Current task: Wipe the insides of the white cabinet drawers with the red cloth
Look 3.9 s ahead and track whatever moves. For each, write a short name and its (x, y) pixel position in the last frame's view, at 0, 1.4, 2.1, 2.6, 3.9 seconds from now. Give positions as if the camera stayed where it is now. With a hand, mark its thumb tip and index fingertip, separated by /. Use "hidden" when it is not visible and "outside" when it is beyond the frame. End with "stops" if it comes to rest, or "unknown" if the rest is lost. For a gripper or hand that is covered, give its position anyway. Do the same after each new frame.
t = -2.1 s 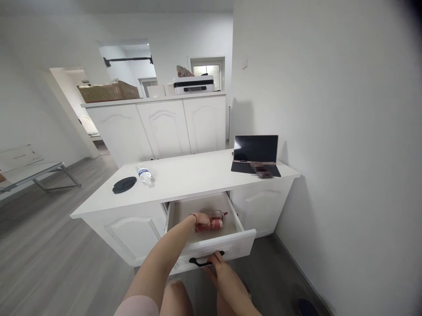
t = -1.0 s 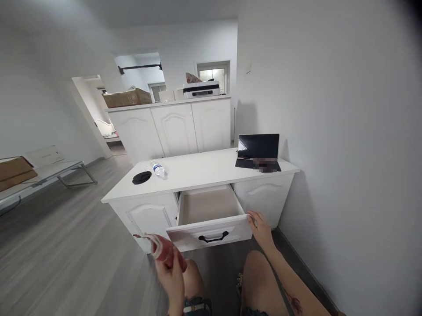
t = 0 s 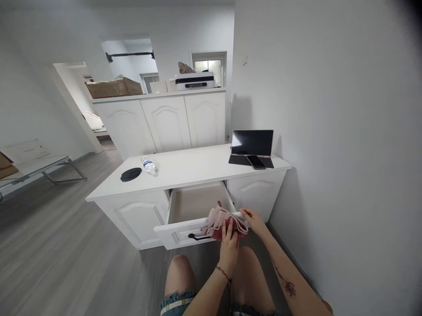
red patterned cloth: (223, 223) hidden (213, 230) (198, 222) (158, 262)
right hand: (240, 210)/(237, 213) (240, 210)/(238, 214) (241, 210)/(238, 216) (240, 210)/(239, 215) (202, 239)/(197, 238)

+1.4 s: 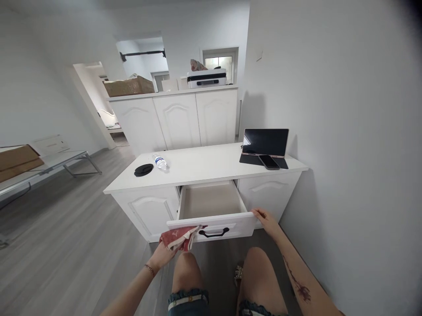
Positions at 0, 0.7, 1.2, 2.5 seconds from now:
red patterned cloth: hidden (225, 228) (210, 218) (170, 255)
right hand: (252, 210)/(250, 214) (253, 210)/(250, 215) (253, 210)/(251, 215) (213, 236)/(207, 235)

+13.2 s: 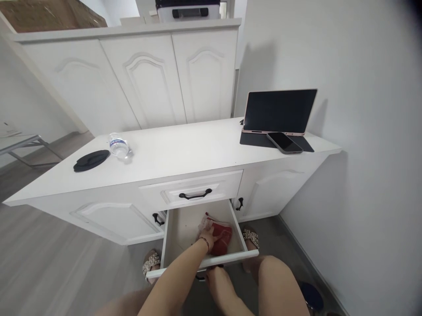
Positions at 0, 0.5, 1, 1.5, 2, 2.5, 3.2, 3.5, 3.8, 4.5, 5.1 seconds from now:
red patterned cloth: (218, 235) (199, 240) (188, 239) (191, 238) hidden hidden (147, 293) (169, 255) (176, 248) (218, 243) (236, 242)
white drawer with black handle: (201, 243) (203, 242) (204, 242) (205, 242) (205, 242) (202, 248) (201, 232) stops
left hand: (211, 257)/(222, 235) (187, 255)/(205, 242) (184, 241)/(194, 240) (198, 252)/(194, 244) unknown
right hand: (212, 276)/(207, 275) (210, 275)/(207, 278) (211, 276)/(207, 279) (211, 277)/(206, 280) (217, 287)/(209, 276) (236, 261)/(234, 254) (220, 241)/(220, 234) (210, 274)/(203, 249) (211, 276)/(202, 248) (239, 224)/(234, 224) (243, 221)/(236, 225)

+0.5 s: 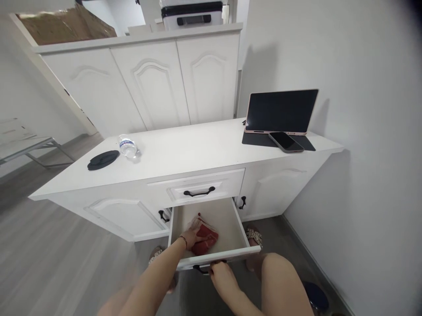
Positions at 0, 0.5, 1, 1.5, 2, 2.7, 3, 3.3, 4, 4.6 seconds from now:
red patterned cloth: (203, 236) (193, 235) (196, 235) hidden hidden (155, 282) (174, 248) (181, 243) (221, 238) (239, 238)
white drawer with black handle: (207, 238) (208, 238) (209, 238) (209, 237) (206, 243) (205, 228) stops
left hand: (191, 251)/(209, 239) (188, 237)/(198, 237) (202, 247)/(198, 240) unknown
right hand: (214, 269)/(211, 272) (215, 270)/(210, 273) (214, 271)/(209, 273) (220, 280)/(213, 269) (239, 256)/(237, 250) (223, 237)/(223, 230) (214, 268)/(206, 244) (215, 270)/(206, 244) (241, 221)/(237, 221) (245, 217)/(238, 222)

